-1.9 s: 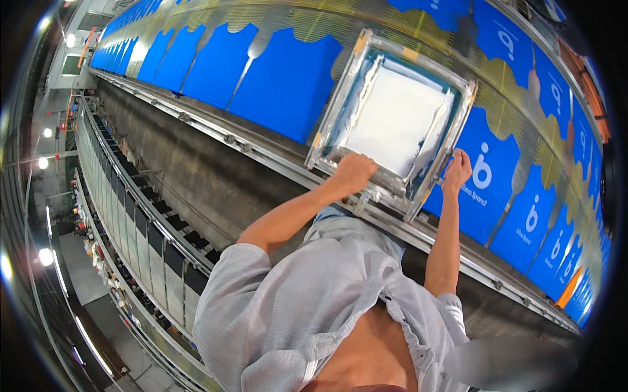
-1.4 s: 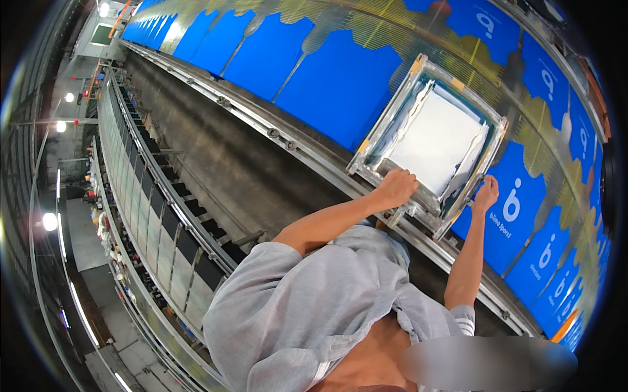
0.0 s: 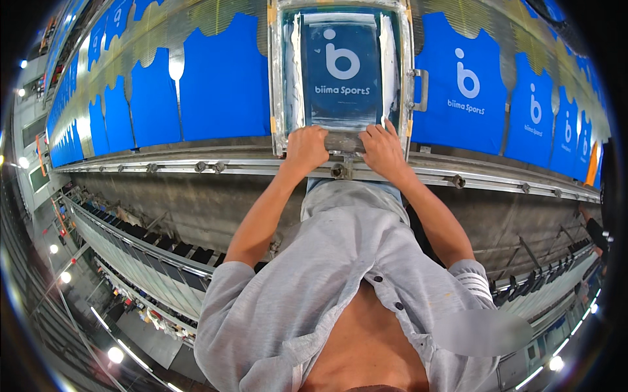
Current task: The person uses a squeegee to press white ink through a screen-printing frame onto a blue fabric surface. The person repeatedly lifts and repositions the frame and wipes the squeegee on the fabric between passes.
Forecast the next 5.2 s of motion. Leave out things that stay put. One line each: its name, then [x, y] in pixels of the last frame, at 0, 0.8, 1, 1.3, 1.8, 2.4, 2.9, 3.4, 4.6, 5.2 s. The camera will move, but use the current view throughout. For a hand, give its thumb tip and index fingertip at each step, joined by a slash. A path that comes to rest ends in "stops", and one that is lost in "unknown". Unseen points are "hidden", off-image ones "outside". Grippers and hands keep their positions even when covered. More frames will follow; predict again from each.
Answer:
metal screen-printing frame: [341, 73] [344, 77] [346, 78] [345, 77] [240, 75] [237, 79] [224, 83] [224, 83] [234, 83] [218, 84]
squeegee: [343, 140] [346, 13] [343, 61] [341, 140] [242, 131] [238, 132] [236, 45] [232, 87] [232, 36] [219, 136]
left hand: [320, 142]/[324, 134] [328, 16]/[333, 13] [337, 64]/[342, 61] [333, 146]/[341, 129] [237, 135]/[241, 128] [235, 134]/[237, 131] [217, 54]/[224, 50] [214, 93]/[219, 90] [220, 45]/[229, 35] [213, 143]/[218, 129]
right hand: [365, 144]/[365, 136] [419, 72]/[422, 74] [421, 69]/[424, 71] [427, 59]/[428, 59] [318, 56]/[317, 57] [317, 56]/[321, 54] [253, 42]/[251, 40] [250, 83]/[248, 83] [294, 64]/[306, 65] [285, 47]/[293, 48]

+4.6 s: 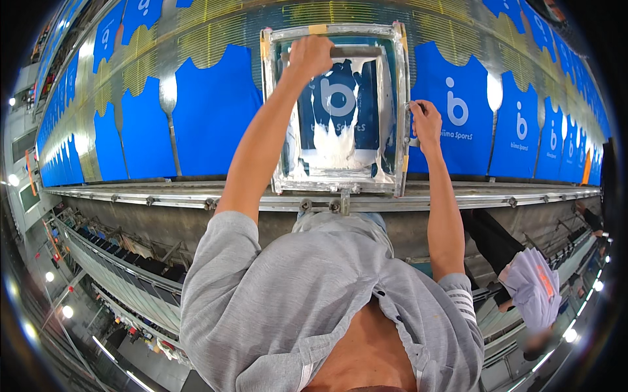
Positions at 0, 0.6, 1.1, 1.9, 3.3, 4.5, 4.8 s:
metal screen-printing frame: [336, 108] [328, 108] [223, 109] [222, 114] [235, 111] [175, 124] [173, 120]
squeegee: [339, 53] [324, 170] [227, 171] [226, 92] [227, 146] [178, 168] [126, 129]
left hand: [323, 60]/[331, 50] [314, 177]/[325, 161] [216, 178]/[223, 165] [208, 95]/[214, 91] [214, 147]/[222, 141] [174, 175]/[176, 164] [129, 141]/[130, 141]
right hand: [411, 103]/[413, 103] [408, 84]/[409, 85] [292, 95]/[294, 95] [237, 92]/[239, 87] [293, 98]/[310, 95] [236, 98]/[240, 97] [207, 106]/[211, 105]

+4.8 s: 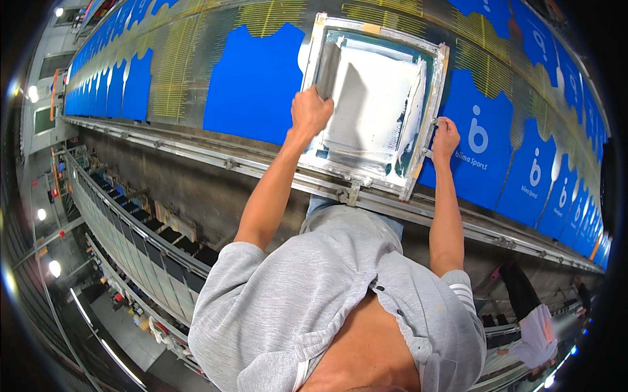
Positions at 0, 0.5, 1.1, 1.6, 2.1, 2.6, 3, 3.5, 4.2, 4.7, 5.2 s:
metal screen-printing frame: [373, 105] [369, 108] [367, 105] [367, 105] [367, 105] [365, 109] [369, 111] [358, 100] [268, 86] stops
squeegee: [326, 80] [336, 77] [376, 104] [374, 84] [355, 163] [359, 118] [374, 78] [338, 158] [253, 132] [255, 129] [279, 37]
left hand: [327, 100]/[317, 99] [328, 93]/[326, 91] [357, 100]/[364, 98] [351, 80]/[354, 80] [333, 159]/[341, 152] [345, 114]/[350, 107] [367, 77]/[375, 75] [327, 154]/[338, 144] [242, 130]/[250, 125] [245, 132]/[256, 124] [255, 38]/[265, 34]
right hand: [441, 119]/[437, 119] [438, 116]/[437, 116] [392, 112]/[391, 107] [397, 93]/[394, 88] [364, 172]/[373, 158] [432, 122]/[433, 124] [437, 118]/[437, 122] [435, 108]/[435, 108] [333, 83]/[335, 84] [310, 80]/[317, 77] [301, 40]/[300, 37]

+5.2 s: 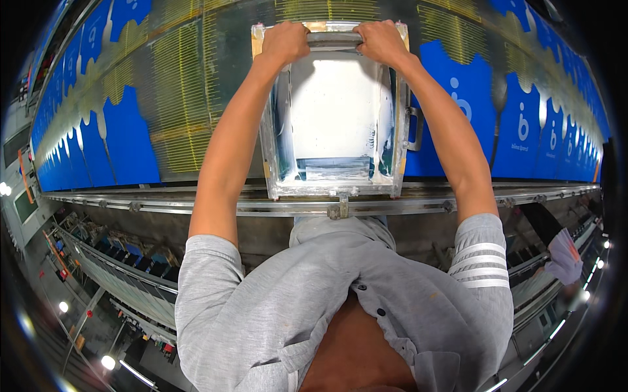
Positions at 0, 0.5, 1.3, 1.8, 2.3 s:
metal screen-printing frame: [334, 110] [334, 110] [337, 106] [342, 104] [343, 98]
squeegee: [332, 40] [337, 153] [336, 139] [340, 110] [338, 167]
left hand: [299, 44]/[307, 36] [309, 157]/[317, 147] [323, 137]/[326, 125] [332, 114]/[335, 109] [335, 173]/[335, 167]
right hand: [365, 44]/[359, 39] [368, 157]/[360, 149] [410, 102]/[413, 98] [415, 101]/[416, 99] [440, 91]/[440, 89]

